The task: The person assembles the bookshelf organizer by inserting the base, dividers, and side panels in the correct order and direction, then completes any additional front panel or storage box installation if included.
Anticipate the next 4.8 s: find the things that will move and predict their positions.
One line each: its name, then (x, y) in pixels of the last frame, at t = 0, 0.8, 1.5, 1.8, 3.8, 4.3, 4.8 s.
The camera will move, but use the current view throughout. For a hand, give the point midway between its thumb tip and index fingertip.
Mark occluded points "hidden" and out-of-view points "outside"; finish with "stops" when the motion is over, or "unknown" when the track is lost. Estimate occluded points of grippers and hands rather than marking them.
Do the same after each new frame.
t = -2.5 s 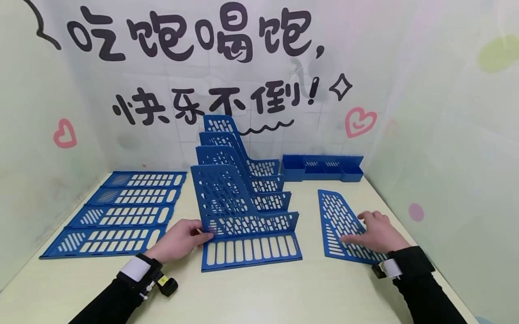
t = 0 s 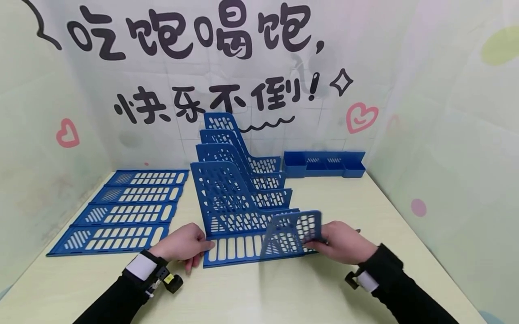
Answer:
blue file rack with dividers: (247, 194) (246, 194) (246, 192) (247, 192) (268, 218) (315, 211) (339, 213)
blue L-shaped side panel: (292, 234) (228, 250) (228, 238) (230, 234) (256, 281) (300, 276) (335, 270)
blue L-shaped divider: (229, 200) (228, 200) (223, 188) (222, 185) (248, 232) (296, 236) (323, 233)
left hand: (202, 252) (203, 250) (203, 249) (204, 251) (237, 241) (200, 218) (140, 211)
right hand: (299, 247) (248, 255) (251, 248) (264, 251) (314, 233) (333, 221) (355, 203)

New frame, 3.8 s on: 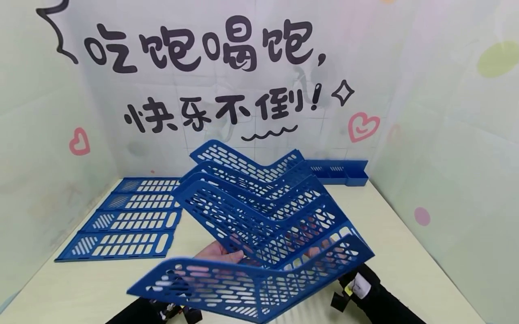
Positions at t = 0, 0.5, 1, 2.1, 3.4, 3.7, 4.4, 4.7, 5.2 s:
blue file rack with dividers: (272, 225) (319, 219) (342, 220) (361, 220) (368, 212) (369, 211) (368, 212) (367, 211) (364, 209)
blue L-shaped side panel: (259, 288) (305, 284) (339, 277) (378, 280) (406, 259) (406, 262) (407, 264) (407, 263) (424, 261)
blue L-shaped divider: (251, 238) (300, 243) (327, 240) (360, 241) (381, 224) (378, 223) (378, 224) (376, 225) (388, 229)
flat blue slotted four-section panel: (131, 214) (131, 214) (139, 214) (214, 250) (208, 250) (209, 249) (212, 250) stops
left hand: (241, 246) (205, 223) (146, 217) (214, 261) (220, 230) (221, 230) unknown
right hand: (318, 239) (337, 228) (359, 209) (396, 204) (270, 159) (279, 182) (271, 182) (269, 183) (259, 183)

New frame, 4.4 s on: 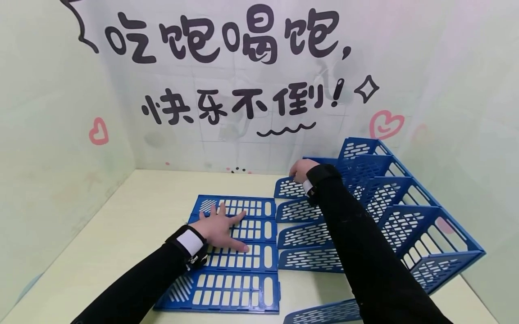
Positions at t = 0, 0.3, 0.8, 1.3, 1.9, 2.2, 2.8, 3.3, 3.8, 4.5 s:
blue file rack with dividers: (391, 216) (390, 216) (386, 213) (390, 210) (386, 209) (385, 209) (373, 209) (374, 209) (371, 208) (366, 205)
blue L-shaped side panel: (434, 274) (434, 274) (455, 273) (401, 323) (389, 323) (382, 323) (370, 323) (383, 317) (386, 313) (377, 305)
blue L-shaped divider: (401, 230) (399, 231) (414, 236) (416, 225) (412, 227) (411, 226) (397, 226) (399, 227) (400, 220) (393, 218)
right hand: (287, 180) (284, 181) (274, 180) (274, 211) (274, 202) (272, 202) (262, 200) (258, 201) (272, 239) (281, 227)

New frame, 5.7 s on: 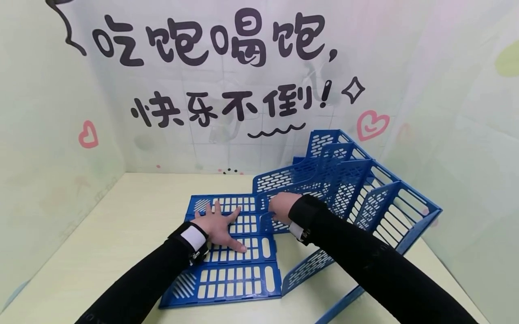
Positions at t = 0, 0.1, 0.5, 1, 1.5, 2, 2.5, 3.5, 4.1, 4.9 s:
blue L-shaped side panel: (353, 295) (350, 299) (351, 297) (350, 295) (344, 300) (342, 291) (391, 244) (382, 241) (381, 244) (373, 244)
blue L-shaped divider: (371, 212) (371, 213) (373, 214) (368, 212) (368, 215) (365, 210) (362, 212) (357, 216) (356, 216) (352, 217)
right hand: (265, 218) (264, 217) (260, 217) (264, 253) (289, 273) (272, 247) (267, 244) (268, 281) (273, 279) (262, 281)

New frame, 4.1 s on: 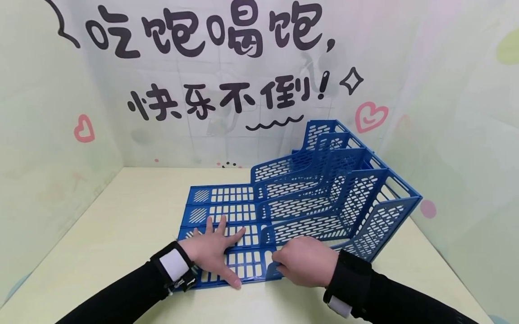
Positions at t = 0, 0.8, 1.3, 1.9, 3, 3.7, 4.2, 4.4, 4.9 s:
blue file rack with dividers: (342, 196) (338, 198) (337, 198) (371, 193) (360, 192) (361, 189) (361, 189) (361, 189) (356, 190)
blue L-shaped side panel: (377, 234) (369, 234) (368, 235) (409, 233) (403, 233) (408, 224) (412, 220) (411, 221) (407, 221)
blue L-shaped divider: (353, 207) (349, 208) (347, 209) (382, 205) (376, 207) (378, 200) (379, 198) (378, 199) (374, 199)
flat blue slotted four-section panel: (225, 231) (225, 231) (226, 231) (250, 233) (252, 232) (253, 226) stops
left hand: (236, 254) (237, 253) (239, 254) (257, 247) (214, 224) (224, 223) (232, 240) stops
right hand: (270, 270) (260, 272) (254, 274) (250, 184) (275, 189) (262, 189) (294, 204) (288, 204) (275, 200)

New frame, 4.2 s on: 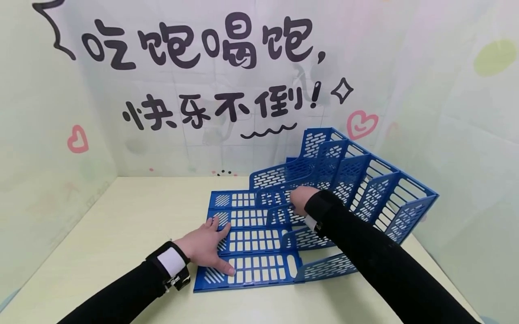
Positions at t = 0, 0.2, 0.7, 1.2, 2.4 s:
blue file rack with dividers: (353, 196) (352, 195) (347, 197) (345, 197) (340, 204)
blue L-shaped side panel: (401, 227) (400, 228) (396, 228) (399, 224) (374, 240)
blue L-shaped divider: (370, 205) (369, 206) (364, 206) (363, 206) (348, 215)
right hand: (287, 211) (281, 210) (268, 207) (291, 241) (296, 272)

